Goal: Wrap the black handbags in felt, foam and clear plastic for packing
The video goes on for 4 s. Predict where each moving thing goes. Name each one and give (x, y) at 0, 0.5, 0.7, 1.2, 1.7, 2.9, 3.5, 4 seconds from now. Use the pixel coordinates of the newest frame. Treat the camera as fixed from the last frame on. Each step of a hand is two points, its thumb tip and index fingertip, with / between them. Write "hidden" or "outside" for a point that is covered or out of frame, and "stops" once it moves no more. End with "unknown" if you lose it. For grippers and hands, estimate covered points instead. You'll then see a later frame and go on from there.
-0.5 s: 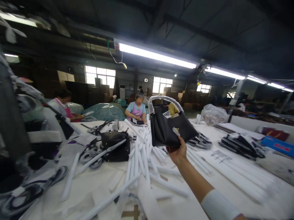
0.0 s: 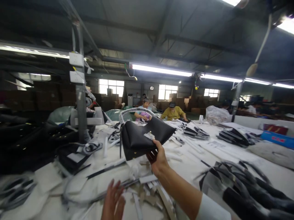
black handbag with gold clasp: (145, 138) outside outside outside outside outside outside hidden

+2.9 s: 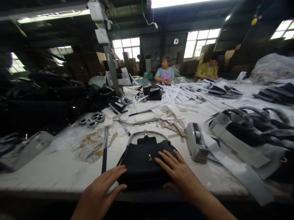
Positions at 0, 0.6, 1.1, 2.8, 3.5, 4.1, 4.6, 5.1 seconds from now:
black handbag with gold clasp: (147, 164) (151, 168) (147, 163) (153, 164) (154, 164) (154, 163) (153, 163) (154, 160)
left hand: (122, 186)/(124, 169) (127, 190)/(139, 179) (131, 191)/(141, 182) (136, 152)/(133, 149) (141, 148)/(140, 145) (135, 152)/(132, 149) (133, 151)/(130, 148) (138, 150)/(133, 148)
right hand: (165, 184)/(155, 161) (156, 136)/(159, 140) (172, 150)/(171, 148) (159, 145)/(156, 144) (159, 145)/(155, 142) (164, 141)/(160, 142) (166, 142)/(159, 141) (166, 140)/(166, 147)

